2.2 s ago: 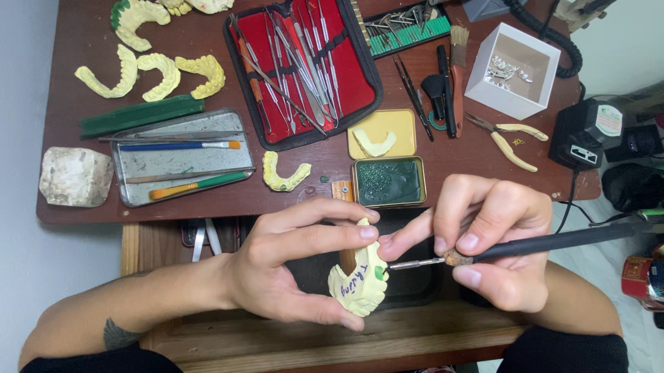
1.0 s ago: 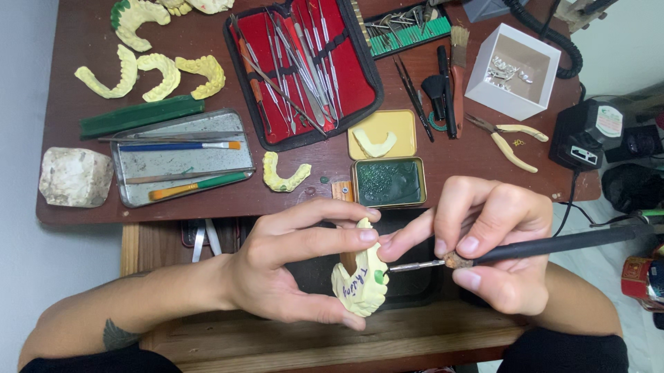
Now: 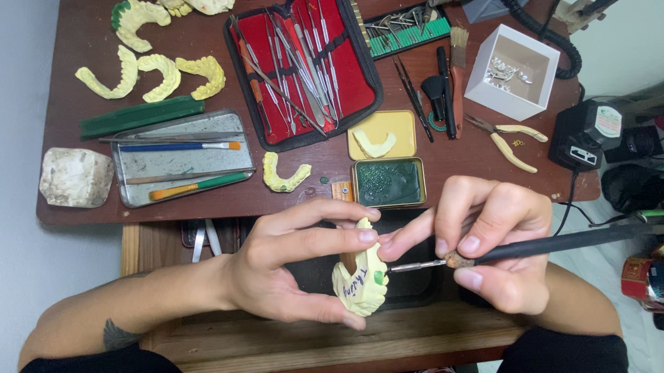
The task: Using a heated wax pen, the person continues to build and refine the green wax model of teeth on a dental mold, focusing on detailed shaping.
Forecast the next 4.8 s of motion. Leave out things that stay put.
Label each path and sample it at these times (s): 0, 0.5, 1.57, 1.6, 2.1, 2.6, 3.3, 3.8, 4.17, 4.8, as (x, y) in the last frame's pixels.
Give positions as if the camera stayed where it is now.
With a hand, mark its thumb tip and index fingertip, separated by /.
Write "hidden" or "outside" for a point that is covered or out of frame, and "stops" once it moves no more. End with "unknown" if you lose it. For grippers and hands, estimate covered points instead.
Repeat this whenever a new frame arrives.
yellow dental mold with handwriting and a green wax tooth: (366, 280) (364, 282) (364, 282) (364, 282) (363, 282) (363, 282) (361, 255) (355, 229) (364, 215) (371, 220)
black heated wax pen: (527, 248) (524, 253) (524, 252) (524, 252) (524, 250) (525, 251) (540, 233) (500, 181) (493, 186) (478, 188)
left hand: (356, 326)/(365, 236) (354, 331)/(366, 235) (354, 331)/(367, 237) (353, 330)/(367, 237) (354, 329)/(366, 237) (354, 330)/(366, 237) (361, 291)/(360, 229) (350, 247)/(354, 204) (366, 246)/(369, 200) (375, 248)/(384, 198)
right hand: (461, 265)/(474, 252) (456, 269)/(472, 258) (458, 270)/(470, 258) (458, 270)/(469, 258) (457, 267)/(471, 255) (458, 269)/(471, 257) (475, 248)/(487, 231) (436, 182)/(451, 170) (429, 179)/(442, 175) (420, 176)/(430, 173)

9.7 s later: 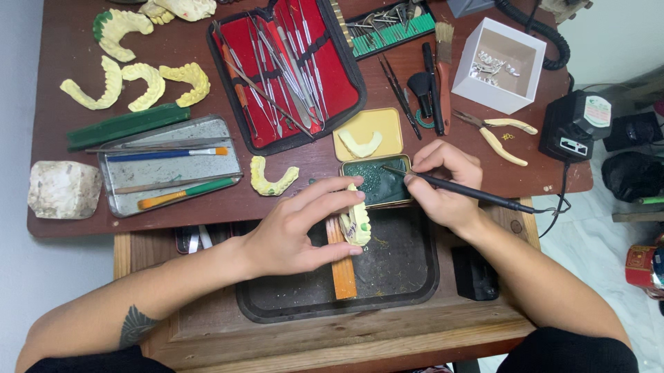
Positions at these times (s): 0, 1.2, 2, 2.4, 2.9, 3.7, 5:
yellow dental mold with handwriting and a green wax tooth: (357, 220) (356, 219) (356, 219) (356, 220) (357, 219) (357, 220) (355, 243)
black heated wax pen: (460, 189) (460, 189) (459, 188) (460, 189) (459, 189) (460, 189) (511, 244)
left hand: (361, 247)/(366, 197) (361, 248)/(367, 197) (361, 247)/(365, 197) (360, 247)/(365, 197) (362, 248)/(365, 197) (361, 248)/(366, 197) (356, 282)/(355, 210)
right hand: (407, 170)/(416, 172) (406, 170)/(416, 172) (406, 169)/(415, 171) (406, 170)/(416, 172) (406, 170)/(416, 172) (406, 169)/(416, 172) (450, 254)/(461, 238)

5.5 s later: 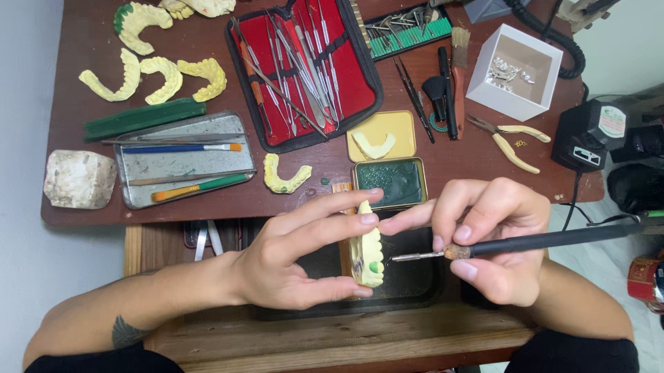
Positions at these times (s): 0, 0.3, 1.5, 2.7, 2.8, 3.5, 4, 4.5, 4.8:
yellow dental mold with handwriting and a green wax tooth: (367, 253) (367, 259) (367, 269) (369, 278) stops
black heated wax pen: (526, 242) (527, 263) stops
left hand: (364, 293)/(368, 220) (364, 291)/(367, 232) (360, 318)/(368, 226) (357, 329)/(373, 233) stops
right hand: (461, 260)/(465, 240) (459, 277)/(467, 262) (472, 273)/(478, 258) (461, 275)/(471, 259) stops

